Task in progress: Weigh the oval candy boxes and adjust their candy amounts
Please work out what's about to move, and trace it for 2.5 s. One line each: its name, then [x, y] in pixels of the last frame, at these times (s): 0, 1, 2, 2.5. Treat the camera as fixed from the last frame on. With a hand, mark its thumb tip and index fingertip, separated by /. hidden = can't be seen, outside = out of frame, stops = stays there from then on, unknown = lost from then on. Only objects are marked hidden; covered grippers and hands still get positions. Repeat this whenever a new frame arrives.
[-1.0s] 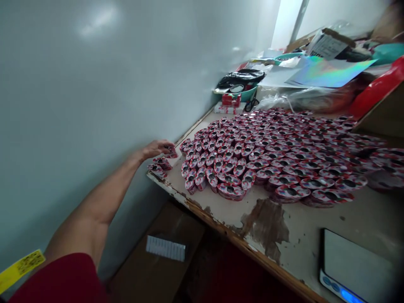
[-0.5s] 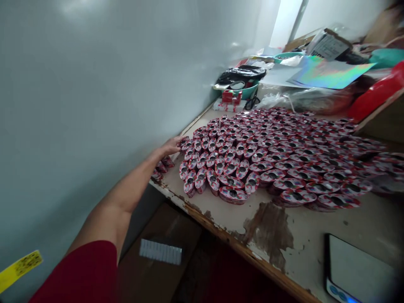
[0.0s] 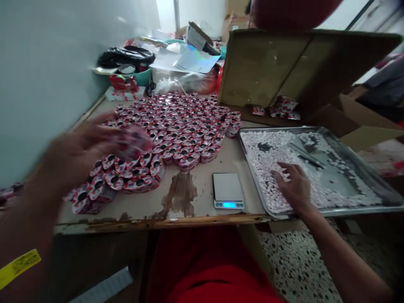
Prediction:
oval red and pink candy box: [109, 166] [242, 189] [276, 159] [277, 158]
right hand: [274, 171]/[275, 165] [300, 168]/[299, 168] unknown

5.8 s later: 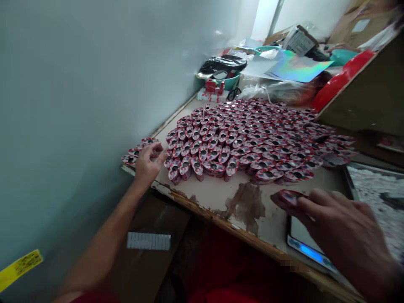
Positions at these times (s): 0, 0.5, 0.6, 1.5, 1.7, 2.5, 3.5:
oval red and pink candy box: [290, 202] [313, 221] stops
left hand: [165, 153]/[159, 143] [247, 208]/[252, 193] [296, 219]/[308, 200] [301, 222]/[319, 199] [299, 222]/[310, 196] [282, 219]/[289, 200] [307, 230]/[326, 214]
right hand: [295, 204]/[286, 210] outside outside [395, 256]/[391, 233] [402, 251]/[389, 244] [340, 229]/[325, 226] [403, 256]/[397, 254]

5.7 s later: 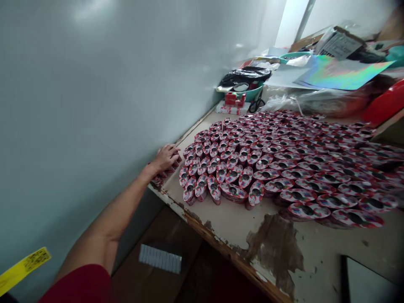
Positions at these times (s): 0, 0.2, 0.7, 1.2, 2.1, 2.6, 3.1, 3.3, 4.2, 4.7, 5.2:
oval red and pink candy box: [189, 151] [189, 151] [192, 149] [358, 239] outside outside hidden hidden outside outside outside
left hand: [178, 157]/[181, 151] [180, 158]/[182, 148] [197, 150]/[195, 150] [356, 238]/[346, 231] outside [372, 302]/[375, 267] outside unknown

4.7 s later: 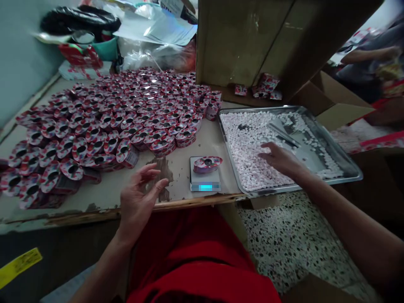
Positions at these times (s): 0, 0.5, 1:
left hand: [168, 178]/[158, 165] [176, 178]/[169, 167] [191, 171]/[186, 160]

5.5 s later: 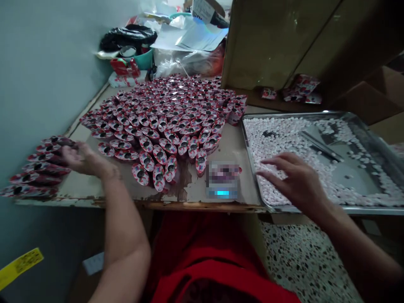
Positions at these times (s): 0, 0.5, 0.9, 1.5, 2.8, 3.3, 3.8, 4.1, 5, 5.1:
oval red and pink candy box: [225, 173] [225, 173] [227, 172] [284, 151] [229, 173] stops
left hand: [84, 140]/[78, 135] [199, 165]/[204, 153] [216, 182]/[220, 165] [284, 161]/[283, 163] [199, 166]/[198, 150] [206, 166]/[205, 152] [221, 171]/[222, 158] [218, 174]/[219, 162] [209, 177]/[212, 163] [213, 177]/[216, 163]
right hand: [258, 171]/[259, 165] [287, 175]/[285, 161] [284, 169]/[281, 161] [279, 149]/[278, 147] [308, 154]/[305, 149] [305, 154]/[305, 149] [283, 160]/[279, 161] [259, 163]/[253, 164] [274, 176]/[270, 173] [275, 175]/[271, 175]

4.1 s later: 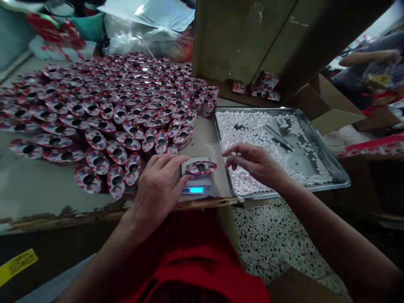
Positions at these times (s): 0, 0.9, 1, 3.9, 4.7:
left hand: [187, 172]/[188, 159] [179, 176]/[180, 160] [182, 175]/[185, 160] [105, 198]/[113, 188] [191, 178]/[188, 155]
right hand: [228, 157]/[223, 158] [243, 167]/[239, 165] [244, 167]/[240, 166] [247, 175]/[244, 158] [250, 159]/[252, 157]

